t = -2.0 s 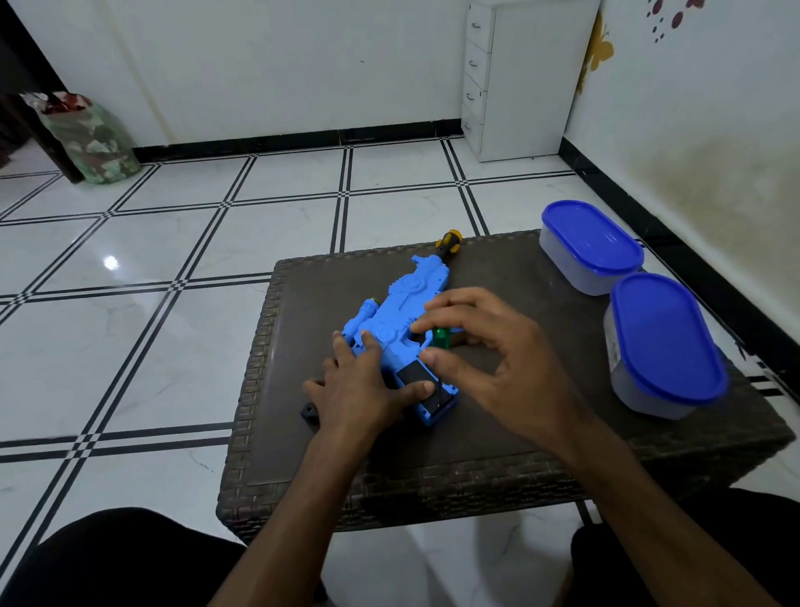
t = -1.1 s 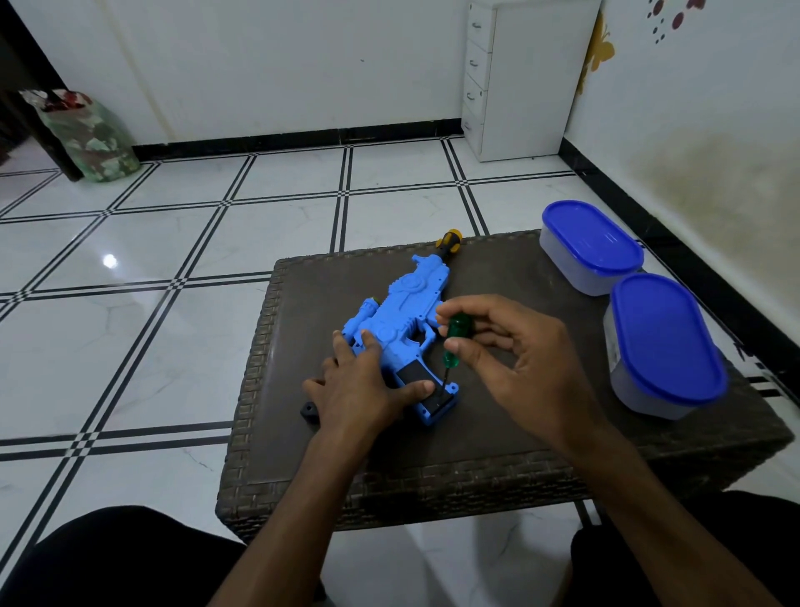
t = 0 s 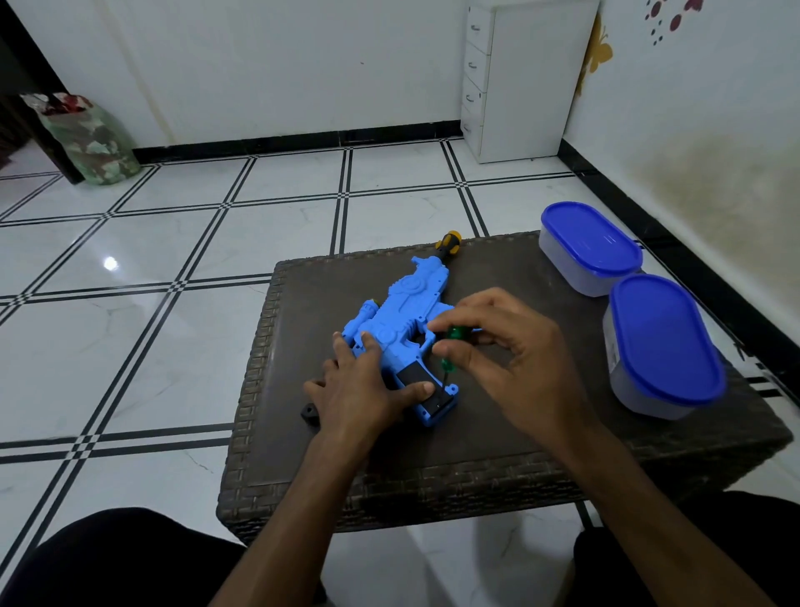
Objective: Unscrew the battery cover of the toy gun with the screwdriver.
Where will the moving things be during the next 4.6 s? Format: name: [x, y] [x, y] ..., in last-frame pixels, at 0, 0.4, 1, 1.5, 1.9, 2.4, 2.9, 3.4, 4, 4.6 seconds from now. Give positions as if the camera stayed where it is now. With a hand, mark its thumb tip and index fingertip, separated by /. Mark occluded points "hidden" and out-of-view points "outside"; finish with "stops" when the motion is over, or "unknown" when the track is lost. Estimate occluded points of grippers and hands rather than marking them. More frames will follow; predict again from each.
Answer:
blue toy gun: [391, 327] [391, 327] [391, 326] [391, 327] [390, 327] [389, 327] [372, 334] [372, 339] [374, 329] [369, 332]
green-handled screwdriver: [449, 352] [443, 350] [439, 351] [446, 356] [503, 318] [554, 333] [546, 370] [579, 386] [515, 373] [515, 373]
tiny screw: hidden hidden hidden hidden [475, 358] [506, 343] [497, 324] stops
left hand: [431, 384]/[368, 330] [431, 383]/[368, 329] [431, 383]/[367, 328] [431, 385]/[368, 328] [430, 383]/[369, 328] [431, 386]/[367, 330] [420, 389]/[347, 345] [406, 397]/[348, 357] [393, 377]/[389, 341] [388, 379]/[388, 340]
right hand: [439, 343]/[432, 318] [435, 351]/[432, 327] [438, 350]/[432, 304] [453, 343]/[447, 303] [514, 304]/[520, 267] [554, 326]/[559, 306] [539, 364]/[534, 348] [541, 369]/[540, 344] [419, 373]/[433, 378] [417, 391]/[427, 384]

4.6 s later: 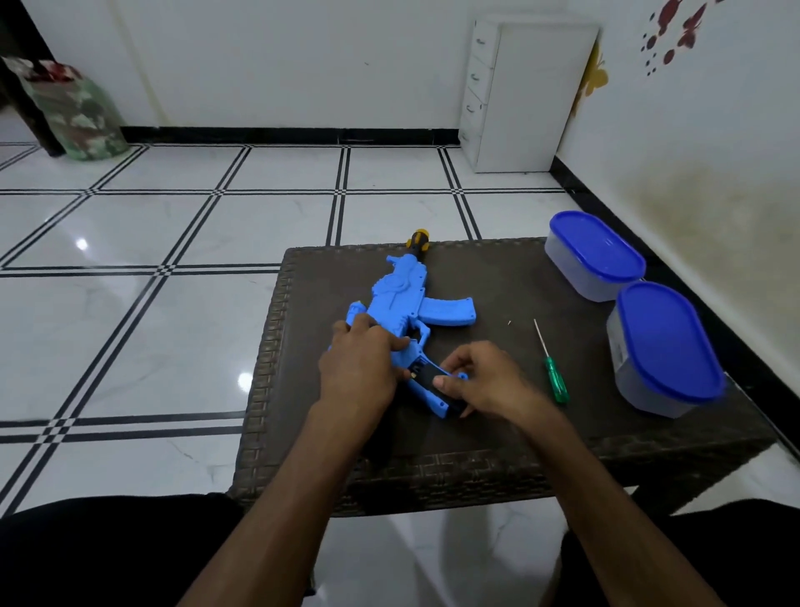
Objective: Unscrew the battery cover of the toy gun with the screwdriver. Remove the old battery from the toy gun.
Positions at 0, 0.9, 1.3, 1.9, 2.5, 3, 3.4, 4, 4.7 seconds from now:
green-handled screwdriver: [549, 363] [549, 363] [549, 363] [549, 363] [565, 354] [516, 334] [500, 347] [490, 351] [545, 380]
black battery cover: [434, 380] [480, 381] [499, 387] stops
left hand: [406, 366]/[406, 329] [408, 380]/[406, 328] [411, 380]/[407, 324] [406, 380]/[411, 333] [406, 380]/[412, 336] [412, 378]/[424, 348] [416, 388]/[426, 358] stops
right hand: [432, 380]/[441, 374] [486, 393]/[471, 382] [504, 358]/[499, 350] [494, 362]/[487, 353] [563, 357]/[566, 337] [520, 311]/[513, 311] [487, 323]/[486, 321] [477, 326]/[476, 327] [550, 362]/[539, 357]

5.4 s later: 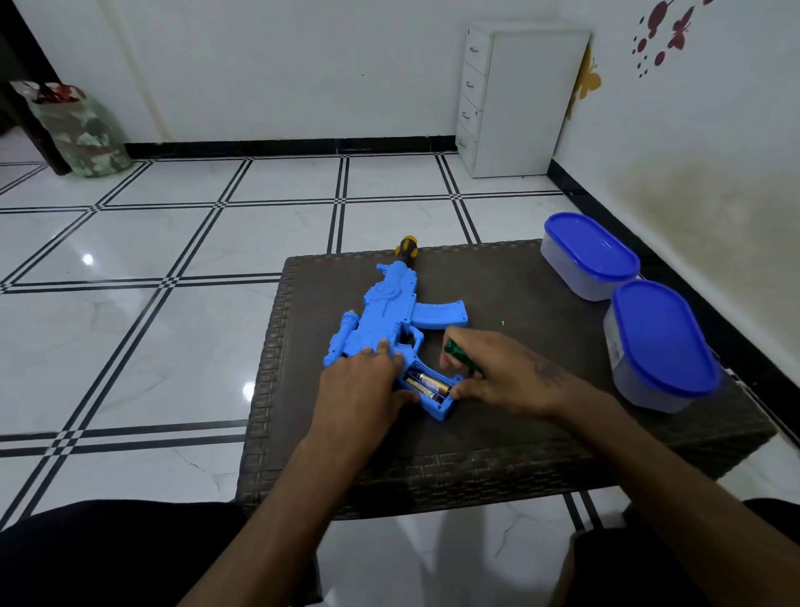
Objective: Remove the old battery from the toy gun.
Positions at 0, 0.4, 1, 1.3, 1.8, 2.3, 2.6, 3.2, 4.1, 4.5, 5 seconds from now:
green-handled screwdriver: [465, 359] [463, 353] [517, 328] [560, 330] [548, 326] [556, 315] [492, 334] [462, 361] [467, 361] [480, 362] [465, 362]
AA battery: [434, 384] [429, 378] [479, 342] [539, 341] [530, 333] stops
left hand: [421, 386]/[403, 352] [421, 381]/[403, 346] [423, 380]/[407, 343] [424, 381]/[410, 343] [424, 380]/[410, 340] [422, 382]/[408, 344] [423, 383]/[420, 346] [424, 393]/[419, 367] stops
right hand: [449, 393]/[454, 364] [443, 378]/[442, 359] [483, 338]/[500, 337] [541, 341]/[550, 336] [529, 340]/[543, 328] [538, 312]/[545, 319] [495, 307]/[490, 311] [453, 341]/[455, 340] [459, 342]/[464, 341] [480, 341]/[482, 343] [453, 345]/[458, 346]

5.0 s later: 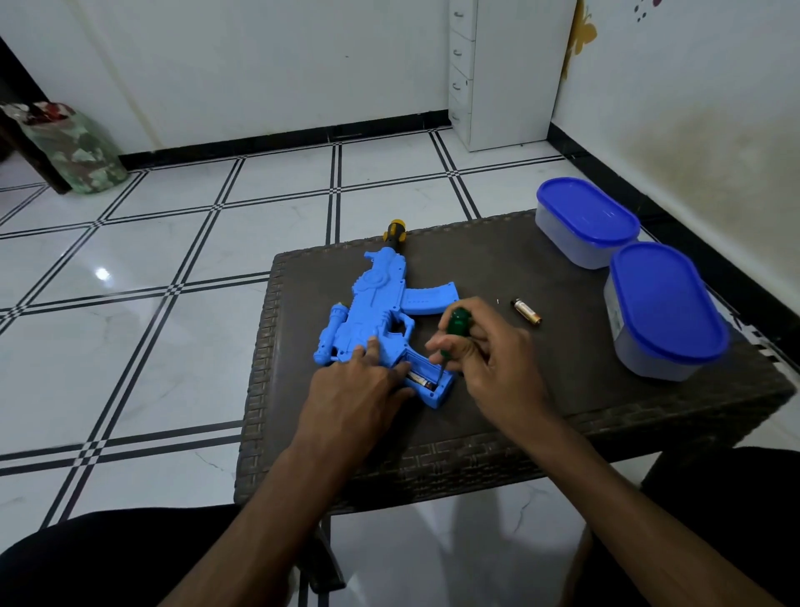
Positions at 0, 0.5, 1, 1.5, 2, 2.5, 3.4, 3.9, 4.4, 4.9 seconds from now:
blue toy gun: [369, 314] [369, 315] [368, 314] [365, 313] [364, 314] [363, 314] [366, 314] [369, 313] [366, 310] [358, 271]
green-handled screwdriver: [448, 348] [445, 352] [475, 328] [435, 341] [432, 346] [499, 302] [527, 310] [533, 303] [487, 322] [490, 322]
AA battery: [421, 380] [421, 380] [421, 380] [415, 377] [410, 370] [455, 322] [500, 319] stops
left hand: [415, 381]/[411, 355] [415, 381]/[414, 350] [411, 381]/[408, 337] [392, 375]/[392, 338] [388, 373]/[388, 348] [391, 368]/[393, 334] [395, 368]/[391, 349] [394, 376]/[357, 320] [381, 369]/[339, 313] [352, 353]/[327, 288]
right hand: [437, 331]/[442, 332] [438, 329]/[443, 336] [441, 333]/[460, 332] [426, 388]/[424, 356] [422, 352]/[426, 356] [467, 318]/[478, 314] [511, 323]/[519, 314] [508, 308]/[520, 307] [462, 325]/[479, 332] [467, 321]/[473, 328]

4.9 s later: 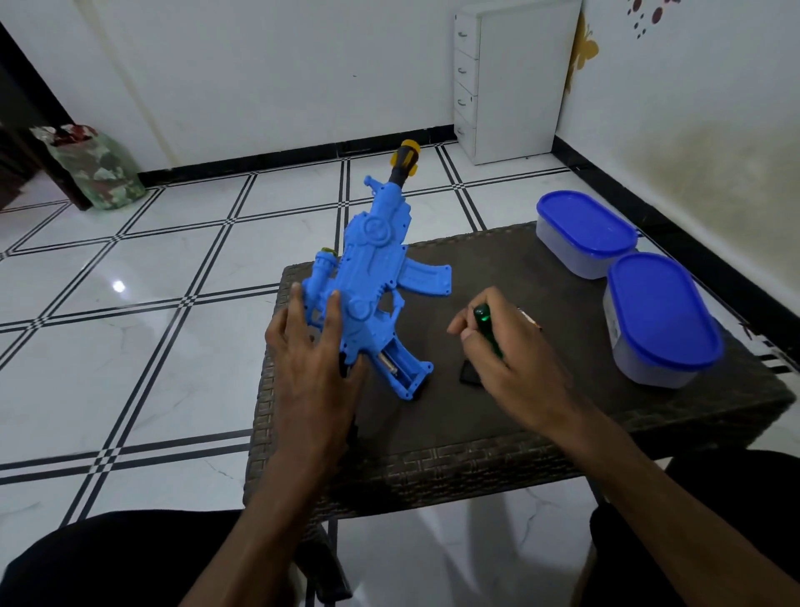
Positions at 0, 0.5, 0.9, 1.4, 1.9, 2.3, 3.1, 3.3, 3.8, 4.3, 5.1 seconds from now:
blue toy gun: [362, 282] [363, 317] [368, 323] [366, 326] [367, 325] [367, 325] [365, 325] [365, 326] [366, 326] [366, 326] [355, 324]
green-handled screwdriver: [486, 329] [457, 329] [442, 340] [427, 338] [410, 329] [411, 323] [453, 325] [428, 353] [446, 329] [539, 309] [543, 318]
AA battery: [391, 367] [391, 367] [391, 367] [391, 367] [391, 367] [391, 367] [401, 380] [401, 380] [413, 349] [522, 342] [531, 345]
left hand: [357, 360]/[332, 298] [373, 375]/[337, 325] [377, 382]/[354, 340] [389, 392]/[390, 380] [384, 393]/[389, 378] [385, 393]/[389, 377] [382, 382]/[398, 369] [383, 383]/[399, 370] [375, 381]/[359, 349] [379, 383]/[359, 345] [444, 312]/[447, 303]
right hand: [465, 329]/[470, 335] [461, 311]/[461, 312] [444, 322]/[444, 322] [429, 321]/[432, 323] [407, 302]/[408, 309] [408, 293]/[410, 304] [423, 345]/[443, 335] [403, 390]/[426, 364] [416, 358]/[437, 341] [523, 344]/[528, 316] [555, 333]/[544, 299]

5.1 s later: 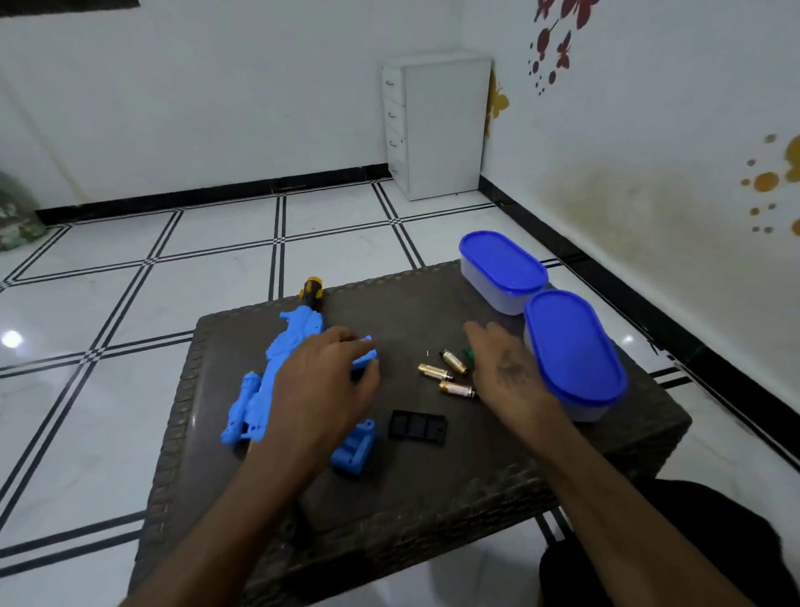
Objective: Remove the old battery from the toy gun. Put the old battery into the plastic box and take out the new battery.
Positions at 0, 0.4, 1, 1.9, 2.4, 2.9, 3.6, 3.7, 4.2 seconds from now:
green-handled screwdriver: [470, 358] [503, 381] [503, 381] [503, 381] [503, 381] [503, 381] [503, 381] [503, 381] hidden
clear plastic box: [499, 285] [499, 285] [476, 291] [463, 322] [467, 324] [466, 299] [462, 293] stops
blue oval lid: [502, 262] [502, 262] [478, 265] [468, 276] [469, 270] [456, 238] [361, 321] [358, 328] [356, 329]
left hand: [366, 364]/[370, 353] [430, 305]/[434, 293] [413, 302]/[410, 272] [487, 302]/[436, 271] [488, 296]/[441, 285] [473, 255]/[446, 288] [369, 348]/[328, 310] [366, 355]/[323, 312] [366, 355]/[324, 311]
right hand: [481, 374]/[468, 340] [485, 314]/[484, 304] [507, 293]/[478, 235] [471, 265]/[498, 262] [471, 262]/[498, 250] [489, 200]/[482, 243] [438, 366]/[440, 353] [431, 368]/[437, 361] [432, 371]/[436, 366]

